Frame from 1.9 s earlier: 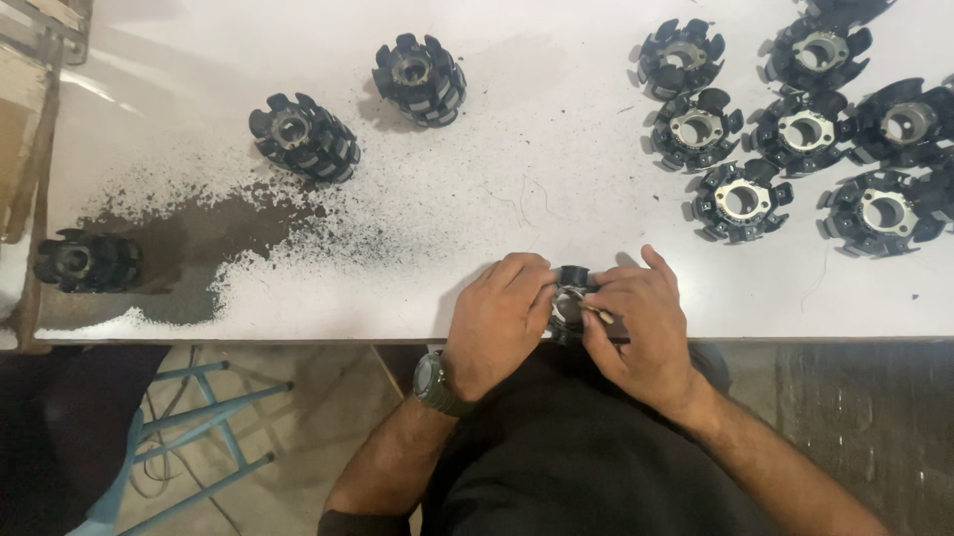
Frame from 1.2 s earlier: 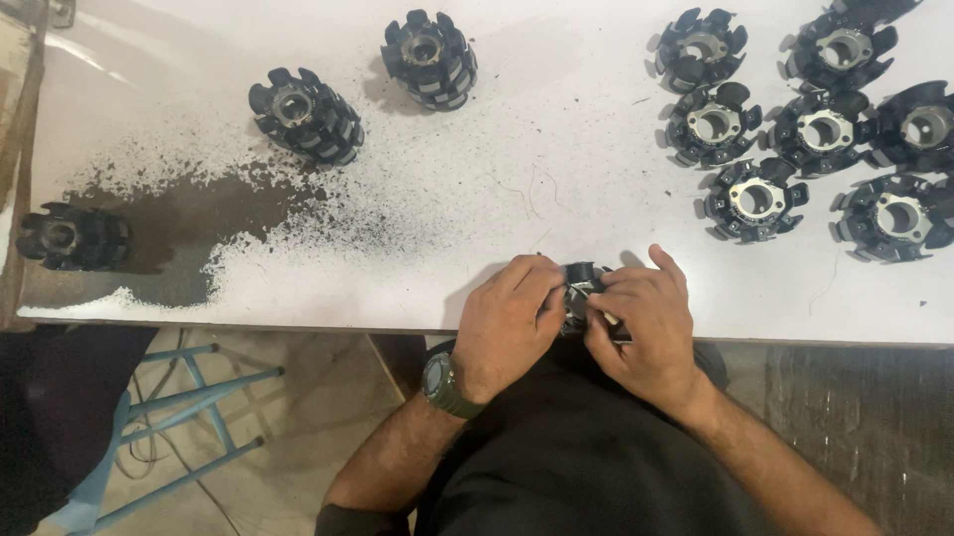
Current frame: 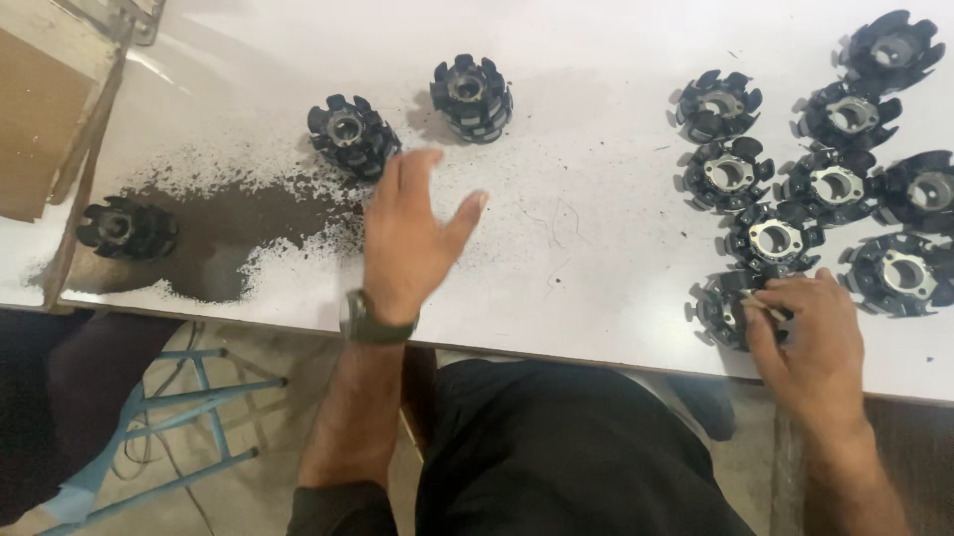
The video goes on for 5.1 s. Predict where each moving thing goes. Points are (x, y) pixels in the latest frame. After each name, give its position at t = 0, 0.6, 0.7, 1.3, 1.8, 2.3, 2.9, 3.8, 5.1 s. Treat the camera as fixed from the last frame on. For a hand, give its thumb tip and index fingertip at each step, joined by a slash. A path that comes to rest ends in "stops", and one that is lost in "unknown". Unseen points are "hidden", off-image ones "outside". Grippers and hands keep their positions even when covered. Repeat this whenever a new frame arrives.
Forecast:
black stator core with metal hub: (733, 310) (748, 271) (745, 271) (764, 268) stops
black stator core with metal hub: (467, 88) (490, 177) (489, 206) (569, 290) (619, 323) (610, 327) (615, 327) (612, 328) (615, 336)
small scraping blade with taped handle: (766, 305) (763, 268) (760, 267) (771, 281) (665, 333) (646, 350) (650, 349) (659, 338) (632, 342)
left hand: (480, 197)/(437, 156) (512, 228)/(504, 102) (507, 242)/(468, 123) (586, 352)/(570, 223) (620, 344)/(630, 320) (606, 329)/(608, 314) (614, 328)/(608, 322) (600, 313)/(604, 296) (597, 333)/(596, 314)
right hand: (742, 307)/(758, 298) (748, 272)/(764, 265) (746, 270)/(763, 265) (762, 285)/(785, 277) (662, 340)/(677, 329) (635, 346)/(644, 333) (639, 345)/(647, 331) (646, 332)/(655, 319) (624, 341)/(631, 332)

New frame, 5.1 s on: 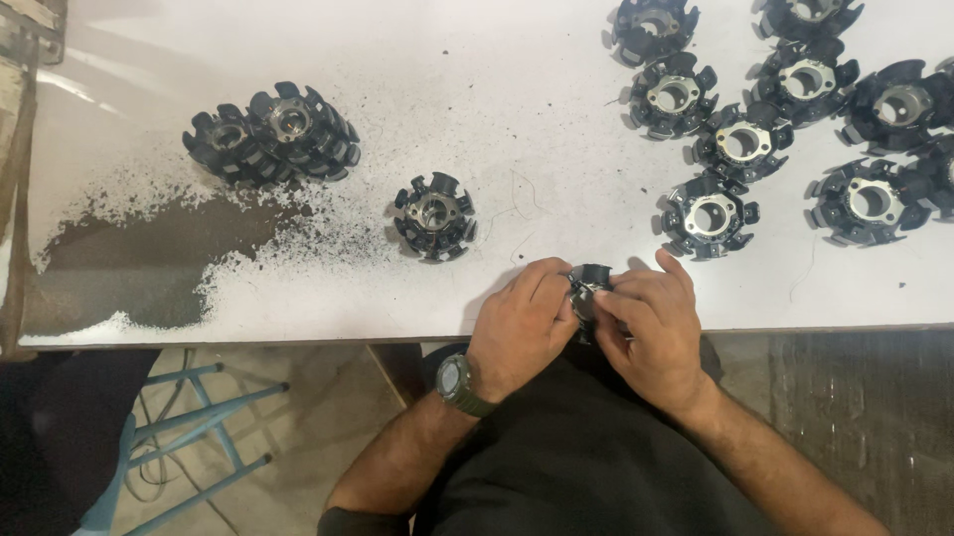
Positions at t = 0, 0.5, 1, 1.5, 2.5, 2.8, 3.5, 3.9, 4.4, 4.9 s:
black stator core with metal hub: (584, 302) (621, 277) (649, 248) (683, 216) stops
black stator core with metal hub: (434, 213) (434, 213) (535, 285) (560, 294) (562, 295) (561, 296) (561, 298) (557, 297) (562, 301) (564, 301)
small scraping blade with taped handle: (604, 305) (651, 278) (675, 246) (657, 262) (596, 307) (595, 308) (610, 295) (603, 291) (601, 302) (596, 307)
left hand: (569, 301)/(565, 283) (495, 248)/(452, 209) (569, 309)/(550, 199) (564, 301)/(563, 282) (566, 296)/(558, 287) (560, 298)/(552, 294) (552, 292)/(538, 266) (545, 280)/(541, 269) (551, 280)/(548, 265) (542, 295)/(538, 284)
right hand: (598, 305)/(600, 296) (641, 276)/(641, 264) (666, 245)/(670, 230) (651, 266)/(665, 256) (587, 307)/(590, 290) (586, 309)/(592, 293) (598, 296)/(606, 283) (588, 289)/(594, 279) (586, 299)/(592, 287) (583, 308)/(588, 293)

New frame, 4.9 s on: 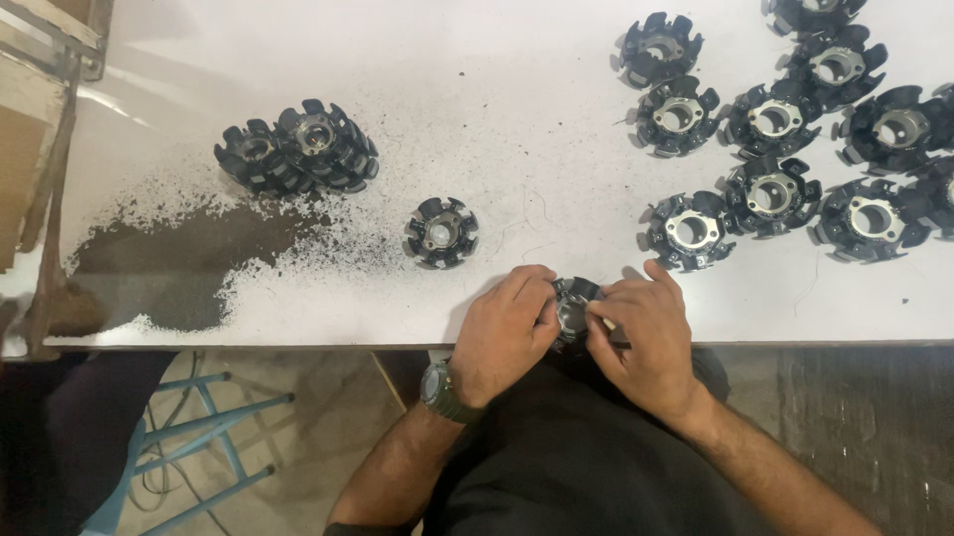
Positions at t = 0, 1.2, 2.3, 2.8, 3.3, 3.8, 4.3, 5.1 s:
black stator core with metal hub: (572, 313) (653, 196) hidden hidden hidden (657, 192) stops
black stator core with metal hub: (441, 232) (456, 220) hidden hidden (604, 285) (582, 293) (581, 296) (573, 303)
small scraping blade with taped handle: (604, 319) (690, 168) hidden hidden hidden (662, 276) (638, 288) (615, 307)
left hand: (551, 306)/(547, 296) (496, 224)/(418, 171) (587, 255)/(584, 224) (608, 288)/(609, 239) (616, 310)/(605, 231) (556, 332)/(558, 253) (596, 330)/(588, 292) (572, 309)/(566, 291)
right hand: (590, 320)/(596, 305) (684, 176)/(693, 173) unknown

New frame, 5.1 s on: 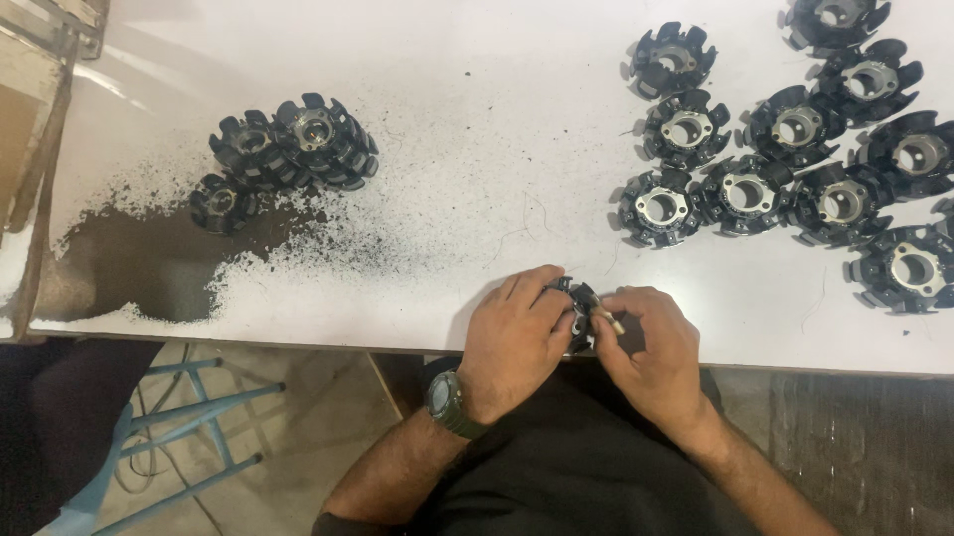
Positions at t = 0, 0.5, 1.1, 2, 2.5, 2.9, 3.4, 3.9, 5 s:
right hand: (597, 319)/(610, 302) (590, 329)/(599, 313) (594, 324)/(601, 310) (602, 309)/(608, 297) (595, 308)/(602, 294) (595, 307)/(601, 292) (587, 330)/(591, 317) stops

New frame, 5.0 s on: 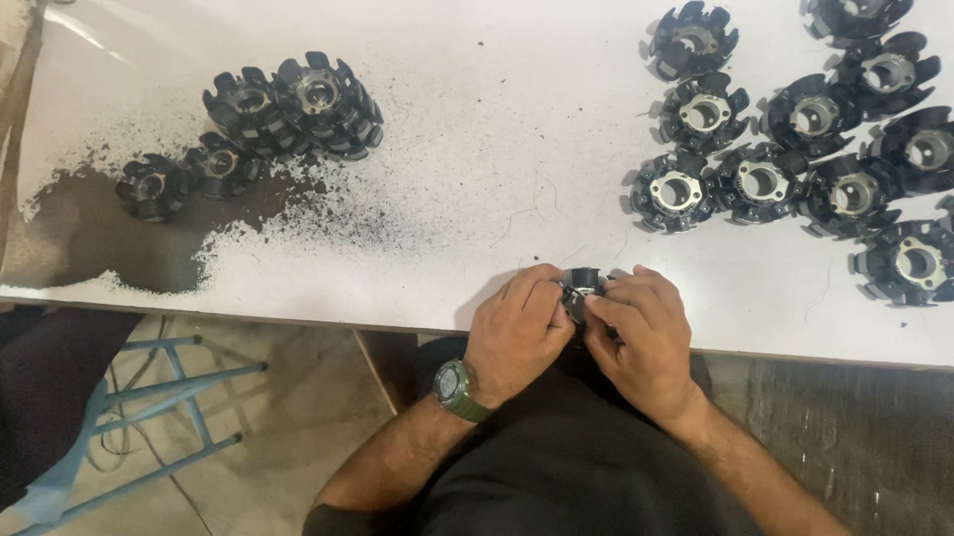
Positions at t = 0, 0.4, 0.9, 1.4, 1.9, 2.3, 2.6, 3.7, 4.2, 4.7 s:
black stator core with metal hub: (578, 302) (708, 274) (771, 239) stops
black stator core with metal hub: (317, 92) (317, 92) (380, 143) (461, 235) (580, 298) (582, 300) (581, 300) (580, 301) (584, 306) (576, 304)
small scraping blade with taped handle: (601, 316) (743, 273) (588, 292) (658, 300) (641, 311) (619, 321) (619, 320) (661, 297) (669, 283) (661, 282)
left hand: (557, 306)/(555, 294) (444, 216)/(403, 184) (419, 172)/(355, 64) (503, 285)/(478, 152) (593, 323)/(588, 273) (579, 304)/(578, 288) (583, 312)/(582, 294) (573, 279)/(562, 242) (578, 292)/(569, 275) (598, 278)/(597, 264)
right hand: (588, 311)/(595, 301) (718, 267)/(733, 263) (585, 302)/(589, 286) (648, 305)/(659, 288) (636, 316)/(650, 301) (606, 319)/(616, 302) (607, 316)/(615, 300) (657, 298)/(665, 289) (675, 303)/(676, 288) (665, 303)/(662, 288)

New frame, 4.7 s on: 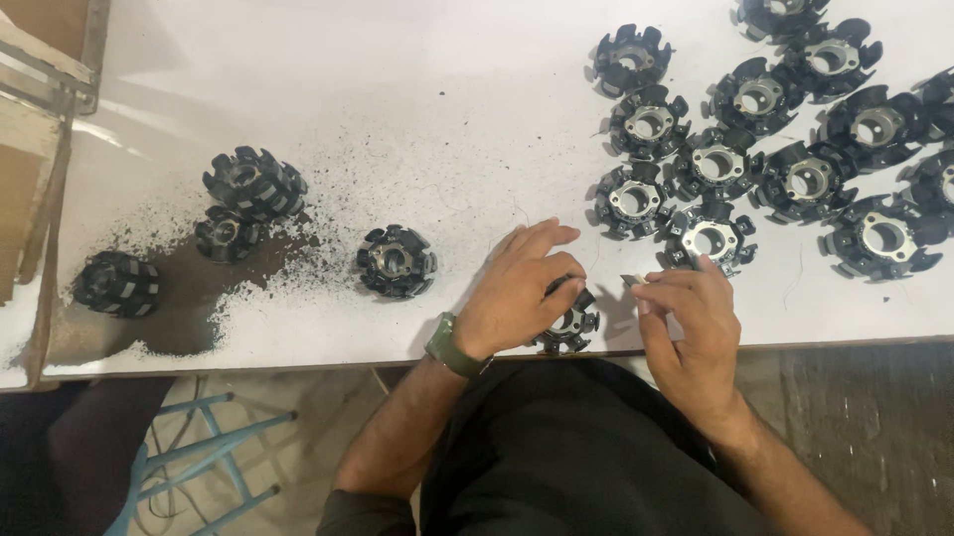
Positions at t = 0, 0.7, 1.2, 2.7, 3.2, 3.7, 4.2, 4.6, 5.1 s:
black stator core with metal hub: (562, 316) (564, 320) (567, 319) (657, 268) (663, 244) stops
black stator core with metal hub: (394, 261) (394, 261) (394, 261) (394, 261) (519, 292) (553, 299) (558, 307) stops
small scraping blade with taped handle: (637, 284) (607, 311) (605, 332) (693, 268) (670, 276) (613, 309) (600, 320) stops
left hand: (579, 288)/(577, 275) (556, 320)/(558, 306) (555, 297)/(555, 288) (338, 273)/(264, 242) (550, 321)/(498, 241) (564, 315)/(557, 291) (557, 310)/(552, 297) (564, 315)/(559, 302) (560, 308)/(552, 304)
right hand: (645, 303)/(637, 289) (595, 312)/(598, 295) (588, 329)/(593, 312) (681, 267)/(692, 261) (669, 283)/(686, 274) (615, 318)/(625, 307) (587, 321)/(588, 304) stops

